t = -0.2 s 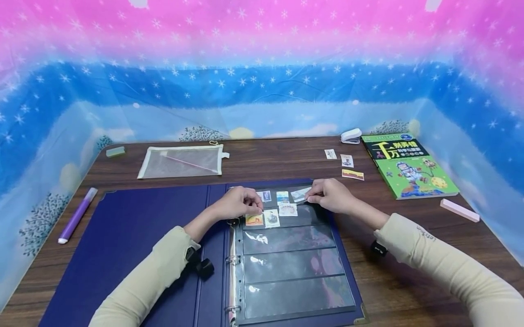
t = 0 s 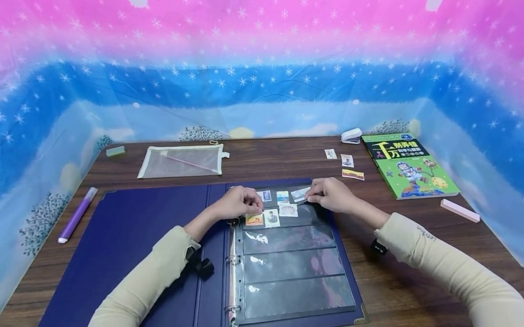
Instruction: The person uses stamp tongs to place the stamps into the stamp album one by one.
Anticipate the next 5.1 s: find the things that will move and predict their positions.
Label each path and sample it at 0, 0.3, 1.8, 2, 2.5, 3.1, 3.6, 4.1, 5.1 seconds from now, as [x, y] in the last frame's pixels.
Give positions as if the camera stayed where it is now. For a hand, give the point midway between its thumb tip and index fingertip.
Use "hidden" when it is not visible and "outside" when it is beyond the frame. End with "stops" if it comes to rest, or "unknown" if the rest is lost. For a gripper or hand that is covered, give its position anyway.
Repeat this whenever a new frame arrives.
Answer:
metal stamp tongs: [301, 202] [301, 202] [303, 206] [303, 197] [346, 150] [359, 161] [356, 162] [357, 152] [315, 201]
portrait stamp: [347, 161] [347, 161] [347, 161] [347, 161] [347, 161] [347, 161] [345, 162] [344, 153] [304, 204]
right hand: [299, 197] [299, 197] [297, 199] [301, 192] [342, 150] [355, 159] [352, 160] [352, 153] [315, 195]

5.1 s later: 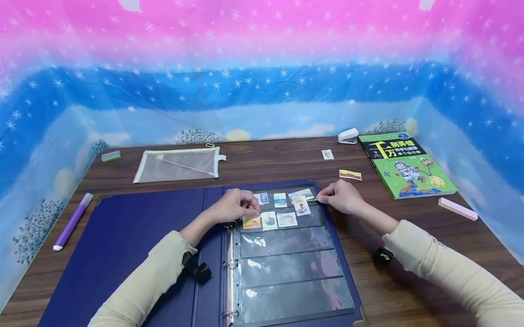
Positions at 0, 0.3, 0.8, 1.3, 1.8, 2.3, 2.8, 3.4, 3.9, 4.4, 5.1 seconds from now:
metal stamp tongs: [313, 202] [315, 203] [316, 204] [314, 201] [315, 204] [329, 182] [355, 168] [367, 174] [365, 175] [359, 166] [296, 188]
portrait stamp: [300, 205] [304, 210] [304, 211] [305, 212] stops
wide yellow and red stamp: [350, 174] [350, 174] [350, 174] [350, 174] [350, 174] [350, 174] [350, 174] [350, 174] [348, 176] [340, 169] [276, 196]
left hand: [255, 211] [255, 211] [255, 211] [255, 211] [255, 211] [255, 211] [255, 212] [255, 213] [255, 213] [255, 209] [256, 236]
right hand: [312, 196] [313, 199] [313, 199] [309, 196] [310, 199] [325, 179] [350, 167] [361, 172] [360, 175] [355, 166] [296, 183]

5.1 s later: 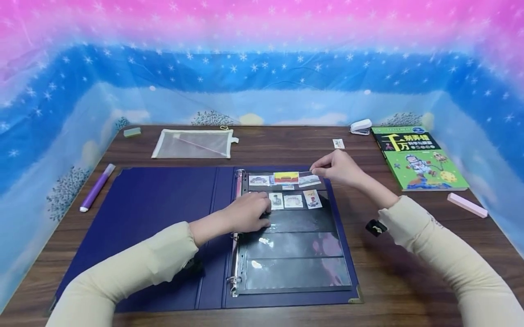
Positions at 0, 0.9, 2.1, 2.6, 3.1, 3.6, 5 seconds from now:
metal stamp tongs: [305, 174] [300, 196] [289, 205] [286, 211] [288, 210] [324, 150] [342, 140]
wide yellow and red stamp: [286, 178] [282, 205] [271, 213] [268, 219] stops
right hand: [305, 169] [299, 192] [287, 201] [284, 207] [287, 204] [321, 152] [338, 141]

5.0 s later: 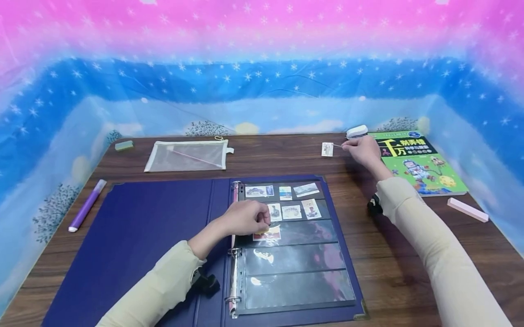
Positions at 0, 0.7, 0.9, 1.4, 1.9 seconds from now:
metal stamp tongs: [338, 146] [306, 195] [305, 201] [306, 216] [306, 219]
small cream illustrated stamp: [327, 149] [295, 202] [294, 206] [295, 223] [296, 229]
right hand: [335, 147] [305, 190] [304, 197] [305, 211] [304, 215]

